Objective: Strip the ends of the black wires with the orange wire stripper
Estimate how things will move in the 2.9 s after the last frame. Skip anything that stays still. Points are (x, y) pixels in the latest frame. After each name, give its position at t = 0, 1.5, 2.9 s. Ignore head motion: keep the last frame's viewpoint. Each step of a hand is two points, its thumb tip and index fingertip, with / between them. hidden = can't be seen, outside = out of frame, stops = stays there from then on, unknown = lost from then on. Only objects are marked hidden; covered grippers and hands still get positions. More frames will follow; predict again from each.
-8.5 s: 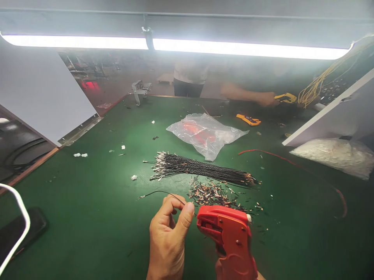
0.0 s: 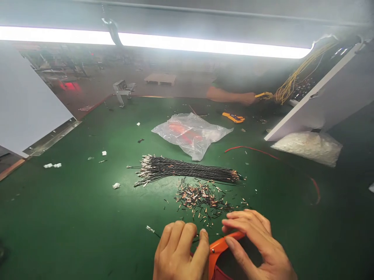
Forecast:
right hand: (228, 240)/(225, 228) (223, 235)/(213, 225) (239, 256)/(217, 239)

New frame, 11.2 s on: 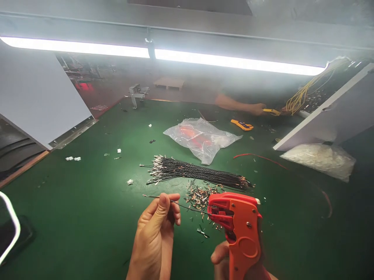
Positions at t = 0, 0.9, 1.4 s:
orange and red wire stripper: (243, 232) (240, 241) (239, 237)
left hand: (171, 195)/(175, 197) (179, 198)/(184, 205) (177, 198)/(183, 212)
right hand: (243, 235)/(205, 263) (235, 236)/(199, 272) (252, 237)/(225, 279)

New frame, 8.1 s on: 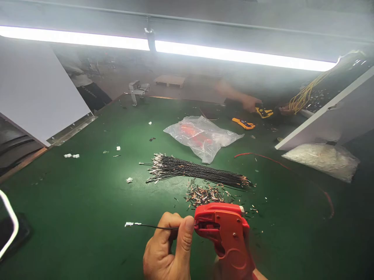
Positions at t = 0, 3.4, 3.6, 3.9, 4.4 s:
orange and red wire stripper: (230, 237) (250, 207) (223, 228) (202, 260) (222, 266)
single black wire with metal terminal: (162, 228) hidden (165, 241) (163, 229) (202, 252)
right hand: (233, 222)/(199, 232) (248, 237)/(236, 211) (234, 248)/(229, 220) (218, 246)/(208, 241) (236, 230)/(225, 229)

